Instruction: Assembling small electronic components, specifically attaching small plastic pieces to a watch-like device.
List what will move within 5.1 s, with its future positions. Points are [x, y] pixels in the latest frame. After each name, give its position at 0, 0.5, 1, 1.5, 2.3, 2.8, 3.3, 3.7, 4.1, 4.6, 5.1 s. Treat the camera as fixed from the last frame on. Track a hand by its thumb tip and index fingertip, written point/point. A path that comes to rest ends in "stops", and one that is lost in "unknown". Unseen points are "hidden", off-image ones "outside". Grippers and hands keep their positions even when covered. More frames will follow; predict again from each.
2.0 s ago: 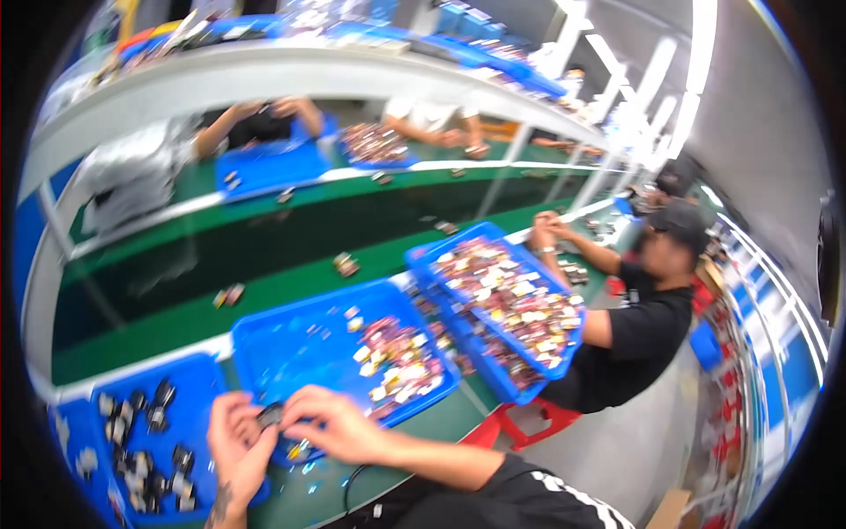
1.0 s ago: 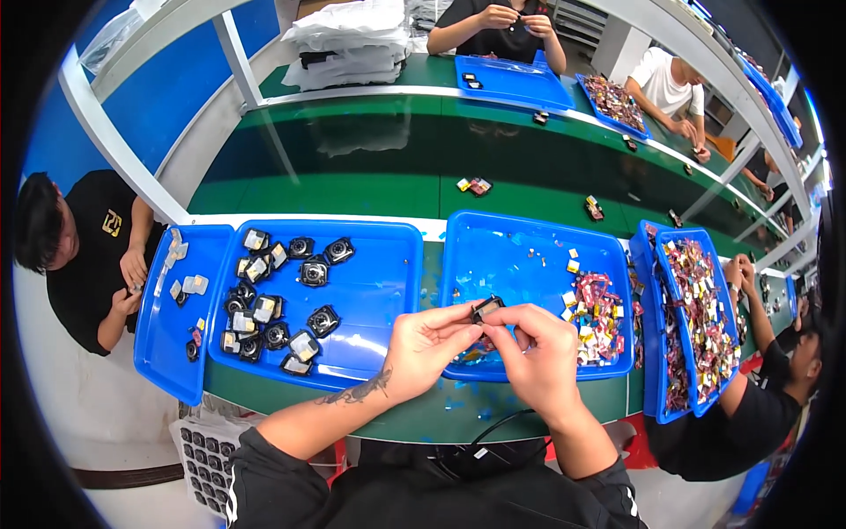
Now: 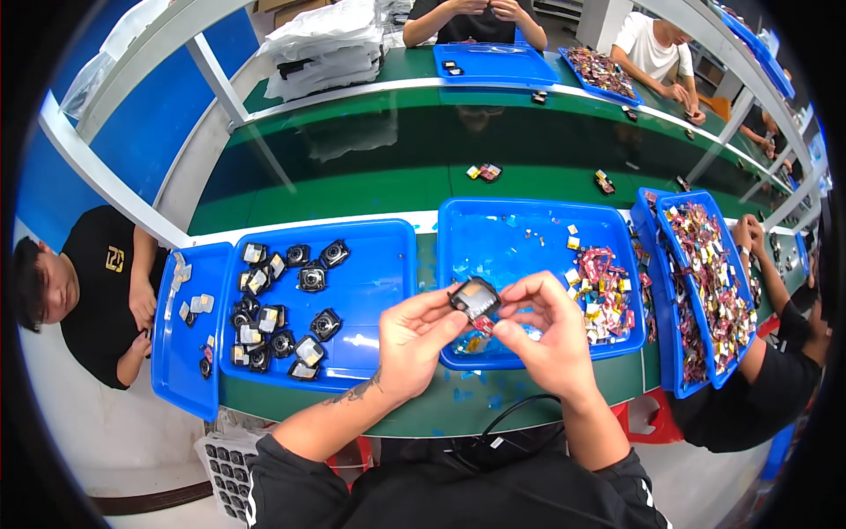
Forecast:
black watch housing: [473, 298] [475, 313] [482, 326] [492, 342] [488, 319] [499, 322] [426, 190] [452, 167] [504, 161] stops
black watch housing: [334, 253] [334, 253] [334, 253] [334, 253] [334, 253] [334, 253] [334, 253] [334, 253] [337, 249] [398, 250] [443, 284]
red circuit board with battery: [482, 325] [492, 333] [491, 351] [495, 371] [497, 343] [507, 336] [448, 197] [465, 171] [489, 170] stops
left hand: [464, 323]/[467, 285] [470, 330]/[486, 314] [476, 349]/[485, 335] [483, 367]/[497, 352] [486, 348]/[499, 323] [491, 348]/[499, 313] [355, 487]/[318, 516] outside [354, 278]/[344, 254] [374, 241]/[403, 230] [447, 289]/[444, 261]
right hand: [495, 317]/[513, 306] [505, 334]/[504, 317] [505, 339]/[513, 334] [512, 358]/[516, 351] [500, 345]/[516, 327] [514, 339]/[531, 303] [472, 191]/[475, 159] [462, 174]/[480, 155] [530, 153]/[535, 141] [585, 251]/[585, 247] [613, 247]/[616, 243]

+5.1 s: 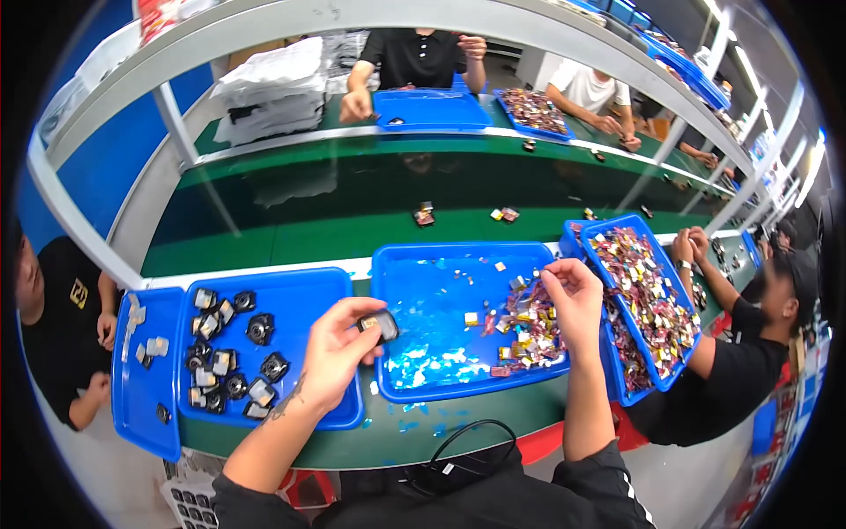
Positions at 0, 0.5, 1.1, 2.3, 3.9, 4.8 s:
black watch housing: [377, 325] [357, 326] [445, 318] [396, 340] [424, 333] [408, 321]
red circuit board with battery: [538, 278] [531, 297] [486, 339] [423, 347] [430, 366] [420, 354]
left hand: [381, 330]/[377, 305] [361, 317]/[364, 298] [474, 352]/[471, 340] [422, 351]/[427, 340] [413, 357]/[424, 326] [392, 341]/[393, 302]
right hand: [538, 279]/[541, 275] [539, 293]/[541, 289] [490, 339]/[487, 331] [427, 351]/[422, 336] [425, 347]/[423, 344] [426, 366]/[430, 349]

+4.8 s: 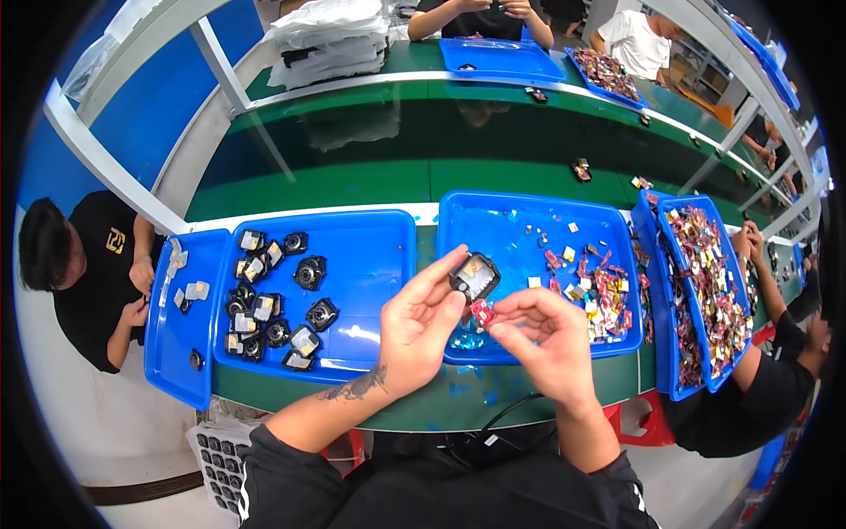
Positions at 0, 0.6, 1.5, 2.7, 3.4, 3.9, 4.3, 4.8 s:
black watch housing: [475, 275] [491, 304] [491, 297] [503, 167] stops
black watch housing: [321, 313] [321, 313] [321, 313] [321, 296] [419, 273] [462, 298] [476, 322] [450, 297]
red circuit board with battery: [481, 312] [496, 334] [496, 314] [503, 171] stops
red circuit board with battery: hidden hidden hidden hidden [552, 263] [490, 316] [488, 322] [486, 330]
left hand: [458, 296]/[463, 252] [484, 335]/[497, 315] [485, 323]/[496, 292] [337, 307]/[323, 271] [436, 269]/[450, 251] [455, 320]/[460, 304] [463, 331]/[467, 320] [464, 310]/[458, 303]
right hand: [492, 327]/[498, 309] [510, 332]/[510, 326] [504, 316]/[524, 284] [517, 150]/[519, 138] [561, 269]/[566, 266] [469, 314]/[473, 310] [471, 317]/[472, 329] [478, 307]/[477, 300]

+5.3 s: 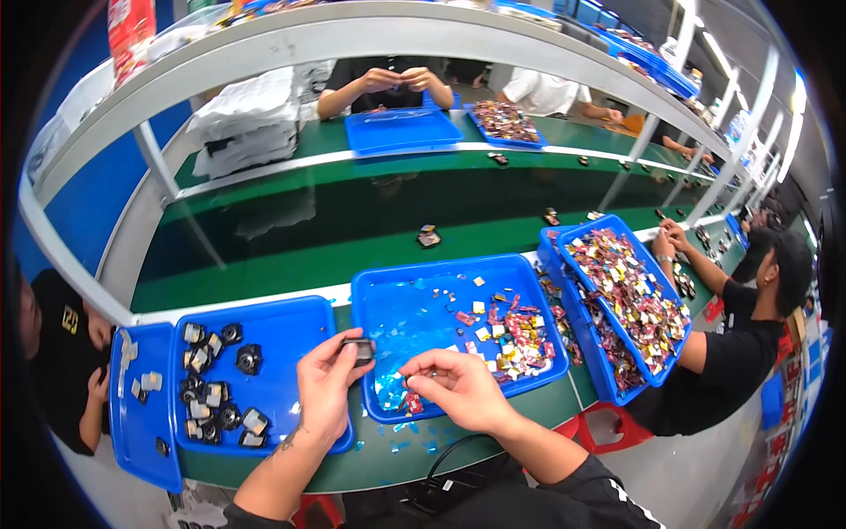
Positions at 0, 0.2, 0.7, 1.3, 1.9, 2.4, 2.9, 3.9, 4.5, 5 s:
black watch housing: [358, 350] [377, 367] [362, 371] [378, 368] [369, 356] [379, 380] [385, 371] [391, 243] [392, 252] [392, 252]
black watch housing: [249, 358] [249, 358] [249, 358] [249, 358] [249, 358] [249, 358] [249, 358] [254, 355] [305, 320] [363, 341]
red circuit board with battery: [411, 395] [342, 404] [346, 396] [378, 393] [378, 379] [383, 395] [392, 385] [388, 249] [397, 254] [397, 254]
left hand: [352, 343]/[361, 332] [396, 362]/[405, 343] [402, 385]/[405, 352] [404, 394]/[410, 364] [384, 375]/[382, 340] [399, 393]/[410, 379] [407, 394]/[415, 372] [265, 375]/[247, 350] [312, 315]/[318, 310] [390, 352]/[395, 331]
right hand: [412, 380]/[403, 370] [414, 377]/[408, 367] [422, 381]/[413, 370] [420, 384]/[418, 379] [423, 402]/[429, 374] [436, 386]/[436, 383] [425, 392]/[430, 364] [398, 244]/[409, 225] [462, 284]/[463, 281] [445, 324]/[448, 318]

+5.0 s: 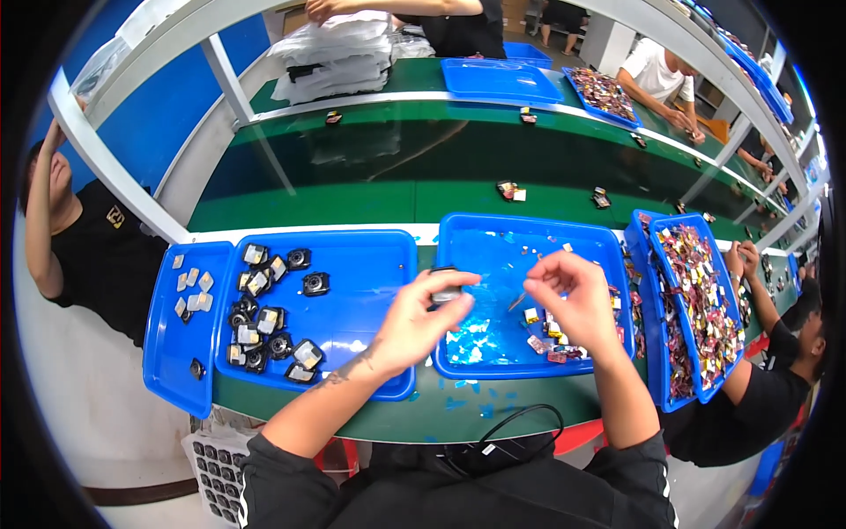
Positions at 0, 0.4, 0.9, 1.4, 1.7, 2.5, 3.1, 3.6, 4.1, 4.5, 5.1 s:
black watch housing: [446, 287] [454, 304] [458, 307] [457, 309] [451, 304] [471, 307] [495, 314] [497, 313] [499, 304] [474, 309] [485, 326]
red circuit board with battery: [521, 298] [481, 325] [492, 332] [483, 325] [484, 316] [494, 356] [495, 346] [495, 344] [512, 332] [482, 338] [498, 349]
left hand: [469, 303]/[477, 282] [480, 332]/[478, 322] [486, 334]/[484, 323] [484, 331]/[480, 321] [483, 321]/[478, 317] [440, 296]/[444, 280] [482, 334]/[487, 300] unknown
right hand: [529, 284]/[533, 278] [482, 309]/[483, 303] [500, 308]/[502, 302] [499, 322]/[496, 318] [519, 301]/[510, 284] [471, 323]/[472, 314] [499, 330]/[499, 320] [497, 331]/[498, 326] [519, 337]/[534, 322] [497, 338]/[501, 329] [512, 345]/[514, 339]

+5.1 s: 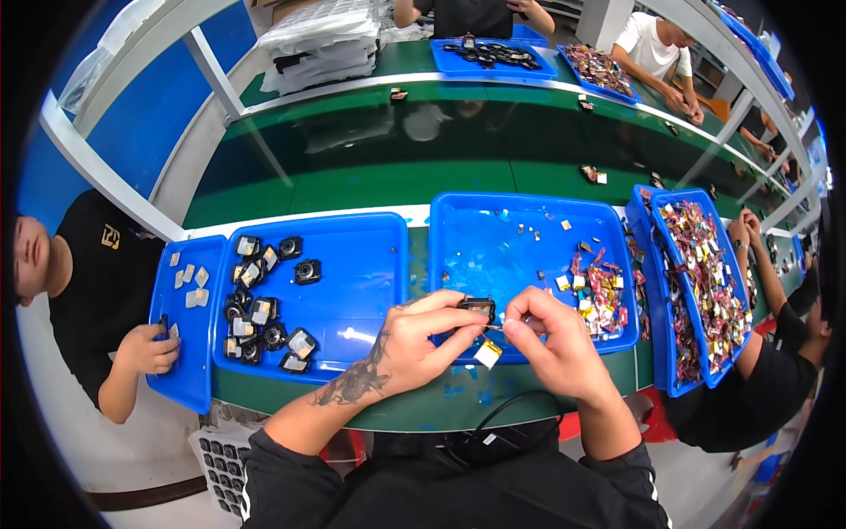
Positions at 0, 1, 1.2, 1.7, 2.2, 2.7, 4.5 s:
black watch housing: [476, 309] [476, 307] [449, 302] [470, 164] [527, 165] stops
black watch housing: hidden hidden hidden hidden [358, 233] [436, 273] [476, 296]
red circuit board with battery: [490, 333] [490, 326] [464, 320] [467, 163] [527, 169] stops
left hand: [467, 328]/[481, 315] [478, 322]/[481, 275] [465, 314]/[451, 261] [285, 287]/[279, 264] [338, 222]/[367, 208] [440, 274]/[444, 254] [474, 314]/[484, 268]
right hand: [507, 328]/[509, 322] [496, 320]/[513, 273] [476, 318]/[485, 272] [455, 177]/[471, 167] [545, 225]/[545, 223] [545, 282]/[549, 271] [493, 301]/[490, 285]

